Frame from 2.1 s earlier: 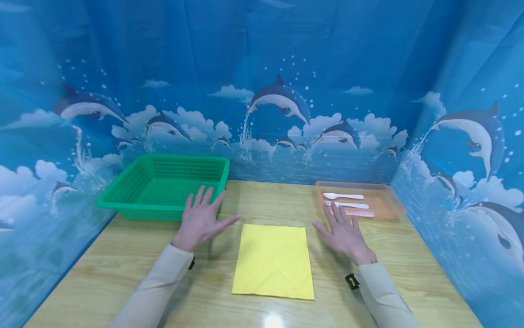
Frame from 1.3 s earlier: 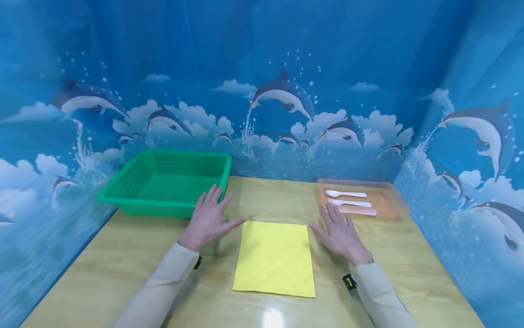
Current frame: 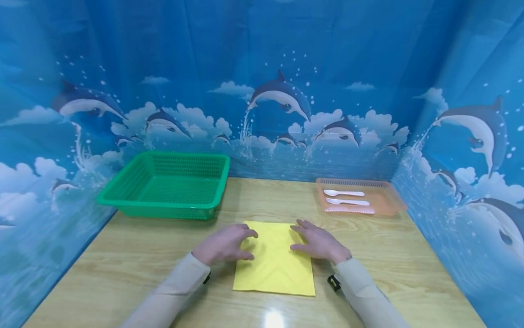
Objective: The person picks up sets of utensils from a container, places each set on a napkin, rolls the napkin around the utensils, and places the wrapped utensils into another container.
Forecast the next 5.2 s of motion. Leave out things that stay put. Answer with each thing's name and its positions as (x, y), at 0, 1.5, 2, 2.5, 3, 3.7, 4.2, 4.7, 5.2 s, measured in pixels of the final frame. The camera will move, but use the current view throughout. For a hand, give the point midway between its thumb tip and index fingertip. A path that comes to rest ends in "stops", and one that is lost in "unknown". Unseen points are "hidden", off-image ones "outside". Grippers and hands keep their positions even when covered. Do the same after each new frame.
left hand: (255, 249) (248, 257) (245, 246) (255, 250) (256, 249) (277, 232) (291, 224) (302, 219) (317, 214)
right hand: (291, 238) (290, 244) (292, 249) (294, 252) (293, 247) (301, 235) (315, 215) (340, 198) (339, 200)

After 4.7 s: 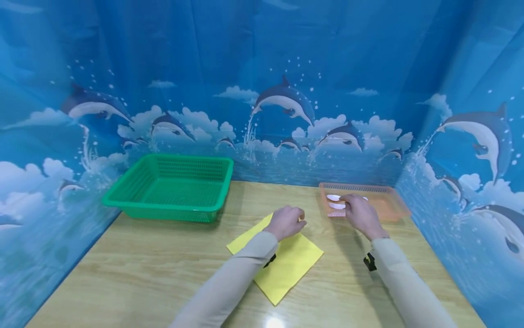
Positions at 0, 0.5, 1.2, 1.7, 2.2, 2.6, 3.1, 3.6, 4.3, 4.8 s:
white plastic knife: (342, 215) (342, 215) (342, 215) (343, 215) (343, 216) (343, 217) (344, 214) (342, 206) (338, 188) (331, 187)
left hand: (305, 223) (320, 218) (326, 220) (327, 220) (325, 221) (323, 220) stops
right hand: (343, 202) (342, 204) (342, 206) (336, 205) (332, 205) (331, 206) (331, 206) (334, 205) (338, 184) (330, 179)

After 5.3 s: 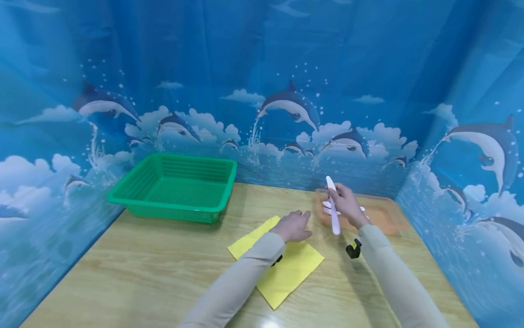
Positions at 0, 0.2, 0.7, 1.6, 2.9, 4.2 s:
white plastic knife: (332, 205) (326, 208) (309, 217) (294, 228) (276, 232) (277, 235)
left hand: (310, 223) (305, 226) (292, 227) (271, 236) (262, 254) unknown
right hand: (327, 188) (322, 193) (307, 203) (294, 212) (278, 215) (276, 239)

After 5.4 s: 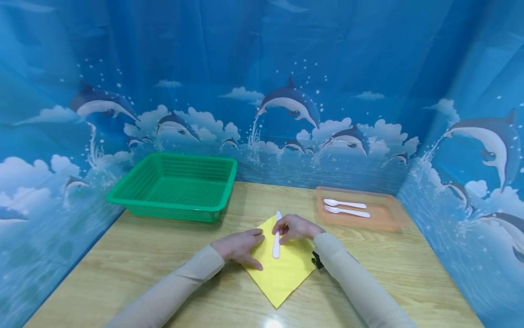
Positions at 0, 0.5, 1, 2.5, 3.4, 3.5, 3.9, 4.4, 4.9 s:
white plastic knife: (277, 235) (276, 235) (276, 235) (277, 223) stops
right hand: (276, 239) (276, 239) (277, 239) (308, 203) (338, 203) (339, 204) (339, 207) (335, 209) (336, 212)

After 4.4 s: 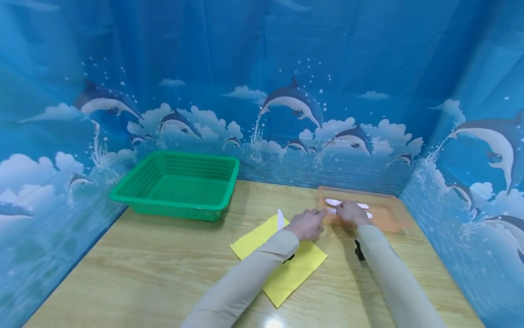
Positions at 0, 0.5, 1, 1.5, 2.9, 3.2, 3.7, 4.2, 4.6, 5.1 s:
white plastic fork: (348, 213) (350, 213) (347, 213) (342, 202) (341, 189) (338, 187) (327, 193) (319, 201) (312, 208) (306, 215)
left hand: (325, 221) (327, 223) (328, 225) (328, 227) (315, 221) (312, 219) (304, 219) (291, 217) (286, 222) (276, 231)
right hand: (337, 209) (338, 213) (336, 214) (340, 205) (337, 180) (335, 176) (325, 177) (315, 187) (304, 194) (297, 203)

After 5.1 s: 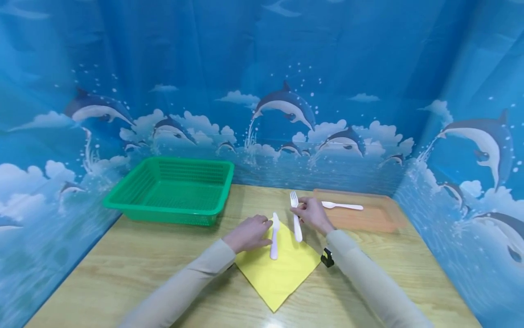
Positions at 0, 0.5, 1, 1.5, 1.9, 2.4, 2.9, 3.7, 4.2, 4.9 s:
white plastic fork: (296, 217) (289, 226) (285, 231) (283, 235) stops
left hand: (271, 234) (262, 242) (260, 252) stops
right hand: (292, 206) (285, 215) (283, 221) (281, 227) (280, 227) (280, 227) (281, 227) (284, 222) (288, 219) (295, 208)

